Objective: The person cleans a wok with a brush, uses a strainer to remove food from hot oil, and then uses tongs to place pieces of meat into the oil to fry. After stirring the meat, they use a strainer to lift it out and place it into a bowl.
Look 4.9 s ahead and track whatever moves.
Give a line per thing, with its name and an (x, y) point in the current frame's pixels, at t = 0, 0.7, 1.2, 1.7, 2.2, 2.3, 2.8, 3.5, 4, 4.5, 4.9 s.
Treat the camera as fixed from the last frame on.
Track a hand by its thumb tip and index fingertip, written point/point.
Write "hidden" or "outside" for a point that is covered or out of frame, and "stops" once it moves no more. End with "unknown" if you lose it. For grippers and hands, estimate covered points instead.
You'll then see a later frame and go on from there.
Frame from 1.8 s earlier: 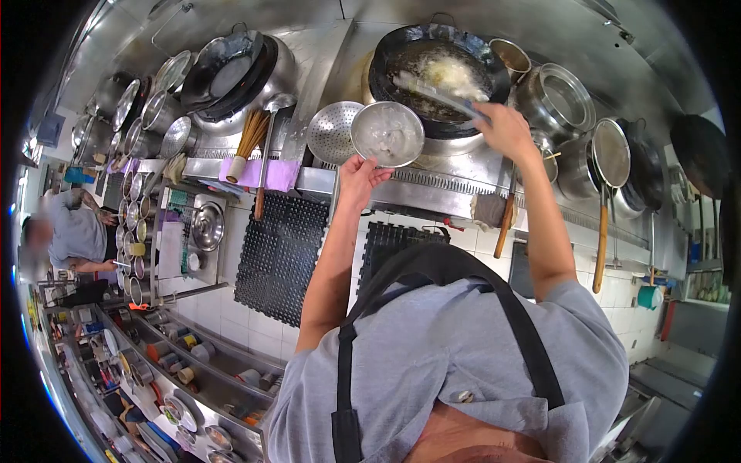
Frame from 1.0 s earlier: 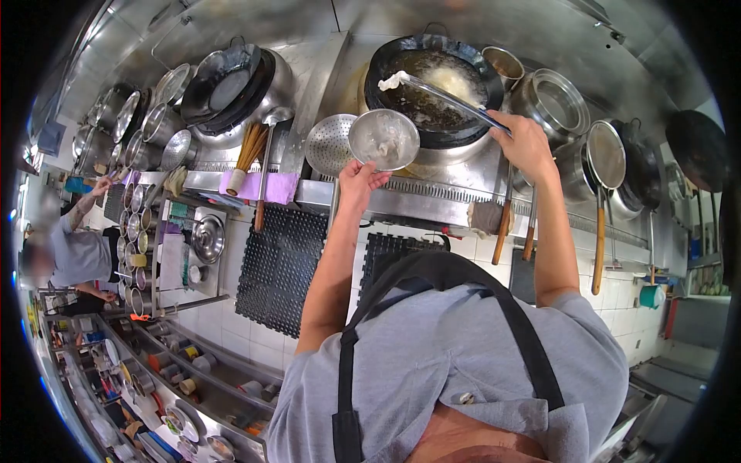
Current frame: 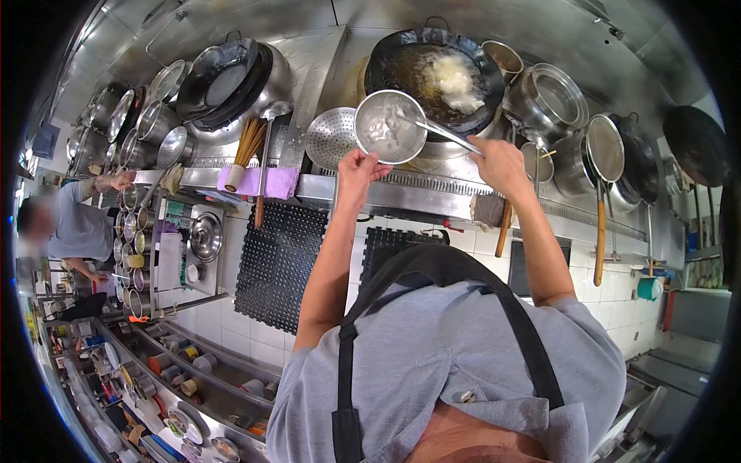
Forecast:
steel bowl with batter residue: (390, 126) (381, 132) (376, 132) (365, 152) (340, 171) (339, 171) (335, 169) (328, 184) (324, 178) (315, 193) (307, 202)
metal tongs: (446, 133) (460, 115) (470, 111) (485, 95) (445, 62) (446, 58) (486, 85) (422, 74) (452, 47) (434, 76) (428, 72)
battered meat strips: (452, 81) (452, 81) (452, 81) (452, 81) (452, 81) (452, 81) (452, 81) (452, 81) (452, 81) (409, 87) (415, 87)
left hand: (375, 153)/(376, 157) (370, 152)/(371, 156) (365, 156)/(368, 156) (351, 175)/(353, 177) (330, 196)/(329, 200) (328, 196)/(328, 199) (323, 194)/(324, 198) (317, 208)/(320, 210) (312, 203)/(315, 205) (307, 218)/(310, 219) (300, 229)/(303, 230)
right hand: (477, 158)/(472, 142) (496, 144)/(493, 130) (493, 136)/(494, 121) (507, 109)/(510, 103) (474, 78)/(472, 69) (476, 76)/(475, 66) (508, 104)/(511, 96) (447, 89)/(448, 84) (471, 66)/(477, 58) (460, 88)/(464, 81) (455, 78)/(454, 74)

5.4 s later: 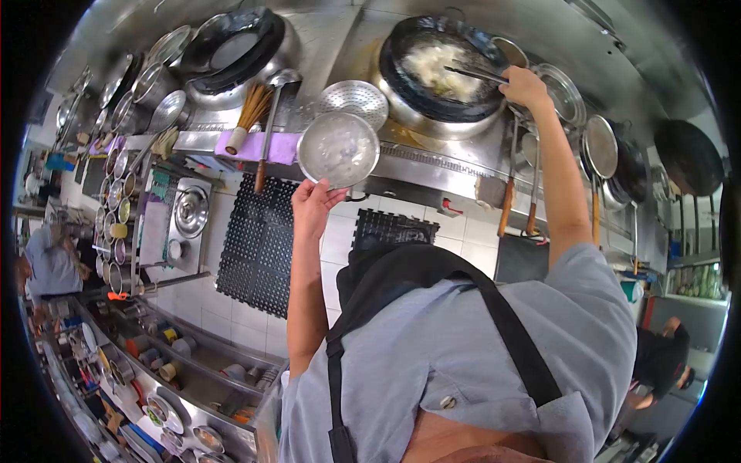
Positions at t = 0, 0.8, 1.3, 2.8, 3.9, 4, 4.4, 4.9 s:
steel bowl with batter residue: (338, 150) (338, 277) (232, 398) hidden hidden hidden hidden hidden
metal tongs: (477, 72) hidden hidden hidden (552, 178) stops
mesh strainer with metal handle: (600, 146) (600, 146) (600, 146) (600, 146) (600, 146) (603, 148) (548, 76) (440, 36)
left hand: (324, 181)/(327, 179) (337, 307)/(339, 301) (251, 408)/(251, 407) (296, 354)/(297, 354) (354, 309)/(354, 301) (355, 301)/(356, 294) (336, 287)/(337, 285) (327, 275)/(328, 272)
right hand: (505, 88)/(507, 76) (547, 175)/(552, 174) (407, 300)/(412, 299) (418, 313)/(418, 313) (606, 211)/(605, 212) (607, 211)/(605, 210) (570, 196)/(571, 180) (494, 101)/(494, 85)

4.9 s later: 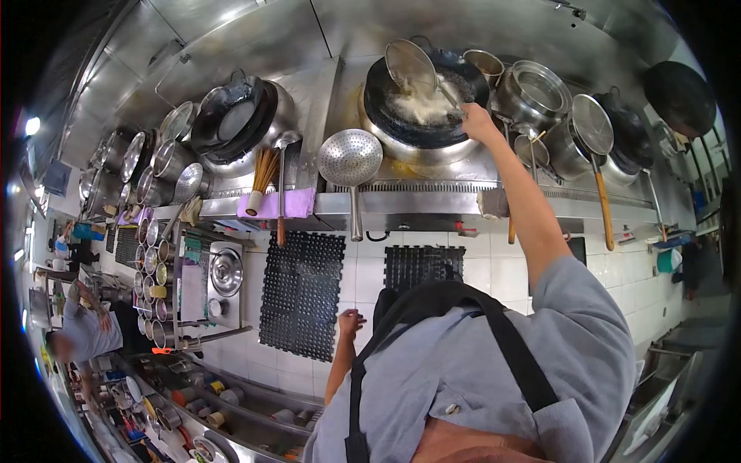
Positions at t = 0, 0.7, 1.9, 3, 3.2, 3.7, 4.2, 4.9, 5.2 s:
mesh strainer with metal handle: (411, 68) (469, 72) (432, 86) (409, 56) (410, 65) (446, 94) (422, 86) (424, 97) (418, 82)
battered meat strips: (423, 105) (423, 105) (423, 105) (423, 105) (423, 105) (418, 96) (411, 82) (422, 89) (420, 80)
left hand: (356, 312)/(358, 309) (374, 309)/(375, 308) (374, 294)/(373, 292) (376, 309)/(377, 305) (377, 316)/(377, 313) (379, 309)/(380, 305) (384, 286)/(384, 285) (396, 277)/(398, 274) (418, 244)/(422, 240)
right hand: (468, 117)/(464, 101) (511, 127)/(505, 118) (508, 157)/(500, 138) (470, 101)/(462, 91) (491, 107)/(481, 94) (493, 132)/(496, 137) (448, 128)/(450, 134) (458, 128)/(460, 131) (445, 116)/(447, 119)

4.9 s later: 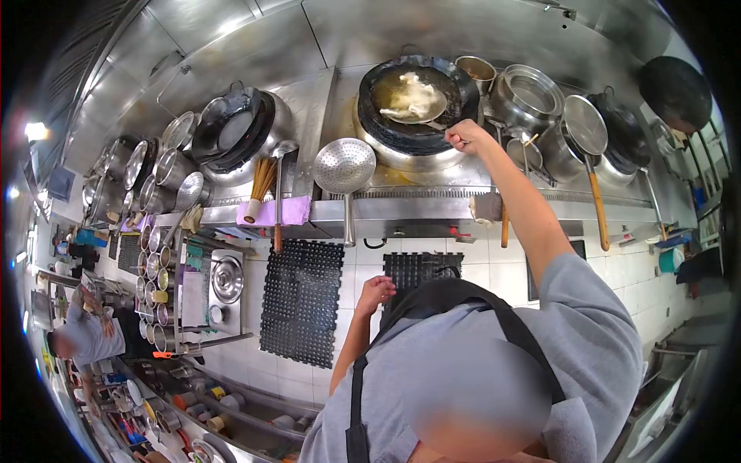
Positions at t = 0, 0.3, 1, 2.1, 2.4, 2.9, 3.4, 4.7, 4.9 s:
metal tongs: (542, 174) (542, 174) hidden (513, 122) (447, 72) (449, 66) (477, 98) (473, 94) (448, 85)
mesh strainer with metal handle: (415, 104) (411, 89) (432, 87) (394, 86) (406, 82) (406, 85) (404, 94) (396, 94) (394, 90)
battered meat strips: (412, 97) (413, 87) (429, 85) (397, 85) (410, 81) (409, 84) (408, 94) (398, 94) (395, 92)
left hand: (389, 282)/(391, 279) (408, 249)/(413, 245) (435, 128)/(438, 128) (376, 165)/(380, 163) (386, 170)/(390, 167) (394, 157)/(400, 156) (395, 162)/(400, 160) (387, 164)/(391, 162) (385, 166)/(389, 162)
right hand: (446, 134)/(447, 136) (434, 122)/(435, 126) (544, 163)/(544, 162) (531, 144)/(536, 140) (464, 89)/(466, 88) (468, 83)/(470, 80) (496, 108)/(500, 104) (492, 104)/(495, 100) (474, 101)/(478, 94)

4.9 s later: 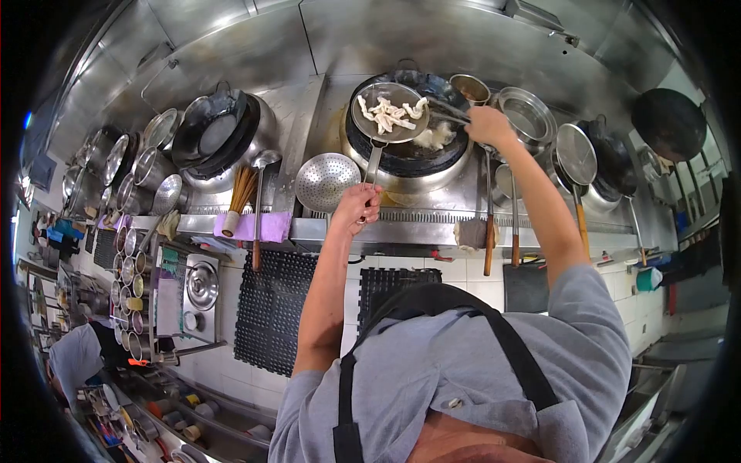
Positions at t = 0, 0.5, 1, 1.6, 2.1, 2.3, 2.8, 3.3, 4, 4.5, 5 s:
metal tongs: (447, 111) (428, 118) (452, 116) (429, 119) (444, 105) (449, 112) (449, 131) (481, 166) (531, 204) stops
mesh strainer with metal handle: (390, 112) (386, 111) (385, 119) (392, 113) (376, 118) (376, 114) (371, 97) (388, 103) (426, 125) (410, 127) (415, 130)
battered meat strips: (390, 113) (386, 112) (386, 121) (395, 110) (410, 105) (410, 112) (406, 127) stops
left hand: (375, 193)/(379, 190) (368, 197)/(373, 193) (370, 198)/(374, 195) (370, 196)/(375, 193) (365, 195)/(369, 191) (363, 193)/(367, 190) (347, 184)/(349, 178) (367, 173)/(363, 170) (464, 219)/(454, 205) (375, 373)/(375, 369) outside
right hand: (472, 130)/(477, 122) (453, 126)/(455, 119) (474, 124)/(477, 120) (450, 129)/(451, 121) (465, 117)/(465, 108) (472, 123)/(472, 114) (471, 139)/(472, 134) (499, 187)/(505, 182) (493, 193)/(491, 191) (465, 173)/(466, 156) (480, 184)/(483, 175)

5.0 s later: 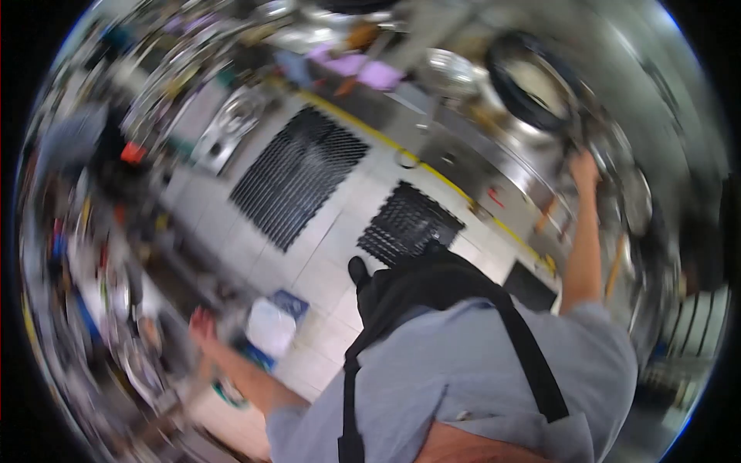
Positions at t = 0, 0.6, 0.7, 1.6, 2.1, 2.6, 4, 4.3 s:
mesh strainer with metal handle: (552, 82) (575, 82) (575, 83) (497, 43) (493, 62) (469, 57) (553, 81) (562, 75)
small steel bowl: (150, 333) (150, 326) (150, 328) (385, 78) (462, 52) (392, 48) hidden hidden
pork belly slices: (154, 333) (150, 327) (151, 328) (385, 82) (469, 59) hidden (458, 74) (467, 78)
left hand: (192, 315)/(196, 307) (157, 323)/(158, 320) (158, 323)/(159, 319) (356, 102)/(358, 100) (446, 62)/(445, 60) (372, 60)/(371, 61) (417, 136)/(422, 140) (446, 116)/(445, 118)
right hand: (576, 155)/(579, 152) (572, 160)/(577, 150) (573, 161)/(577, 150) (529, 151)/(527, 136) (511, 145)/(509, 135) (511, 135)/(507, 119) (602, 160)/(598, 144) (597, 169)/(593, 152)

